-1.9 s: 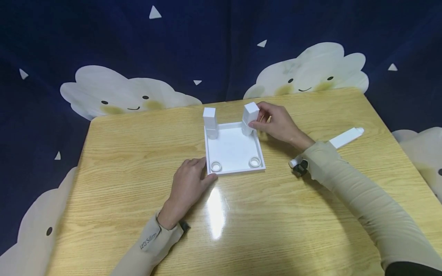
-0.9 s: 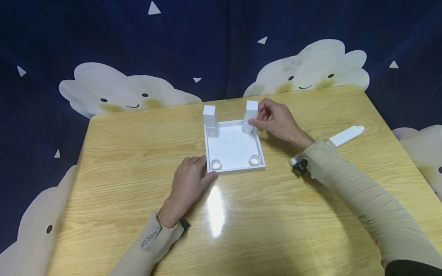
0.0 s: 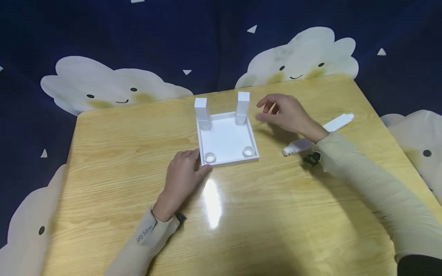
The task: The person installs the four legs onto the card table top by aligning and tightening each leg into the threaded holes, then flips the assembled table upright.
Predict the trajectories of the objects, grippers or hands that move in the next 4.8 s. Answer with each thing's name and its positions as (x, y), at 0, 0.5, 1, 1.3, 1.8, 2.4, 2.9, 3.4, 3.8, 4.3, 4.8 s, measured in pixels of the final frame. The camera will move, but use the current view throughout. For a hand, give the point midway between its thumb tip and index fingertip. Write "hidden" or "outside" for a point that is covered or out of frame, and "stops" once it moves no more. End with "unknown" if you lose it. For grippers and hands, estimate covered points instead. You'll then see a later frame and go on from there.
white square table leg: (337, 123) (337, 123) (332, 128) (334, 127) (331, 128) (331, 126) (334, 118) (327, 110) (309, 112) (276, 118) (242, 127)
right hand: (260, 112) (286, 121) (329, 128) (337, 129) (332, 130) (335, 127) (341, 119) (333, 112) (313, 114) (281, 119) (248, 128)

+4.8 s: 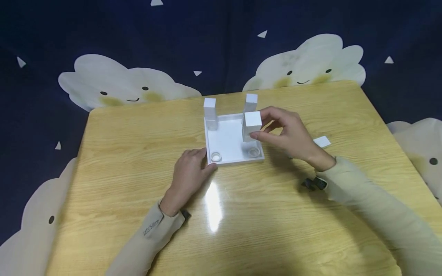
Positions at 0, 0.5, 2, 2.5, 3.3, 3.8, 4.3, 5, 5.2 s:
white square table leg: (251, 126) (222, 138) (215, 147) (213, 148) (214, 145) stops
right hand: (255, 129) (226, 141) (220, 149) (219, 150) (218, 144) (220, 146) (218, 144) stops

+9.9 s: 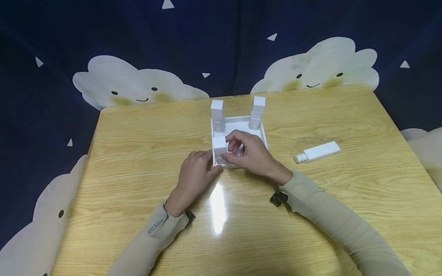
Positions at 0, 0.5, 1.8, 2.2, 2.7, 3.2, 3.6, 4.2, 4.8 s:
white square table leg: (318, 152) (318, 152) (318, 152) (318, 152) (318, 152) (317, 151) (317, 151) (317, 149) (321, 142)
right hand: (226, 151) (226, 153) (224, 153) (242, 150) (290, 146) (327, 147) (333, 145) (333, 148) (333, 138)

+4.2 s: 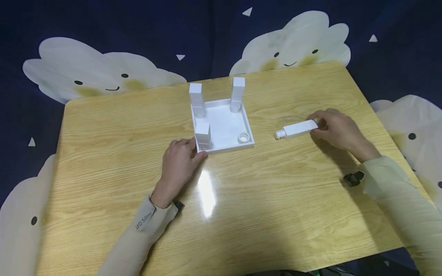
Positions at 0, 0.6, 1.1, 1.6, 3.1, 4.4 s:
white square table leg: (297, 129) (299, 120) (266, 113) (244, 116) (247, 117) (247, 120)
right hand: (312, 126) (311, 117) (280, 108) (259, 114) (251, 122) (251, 122)

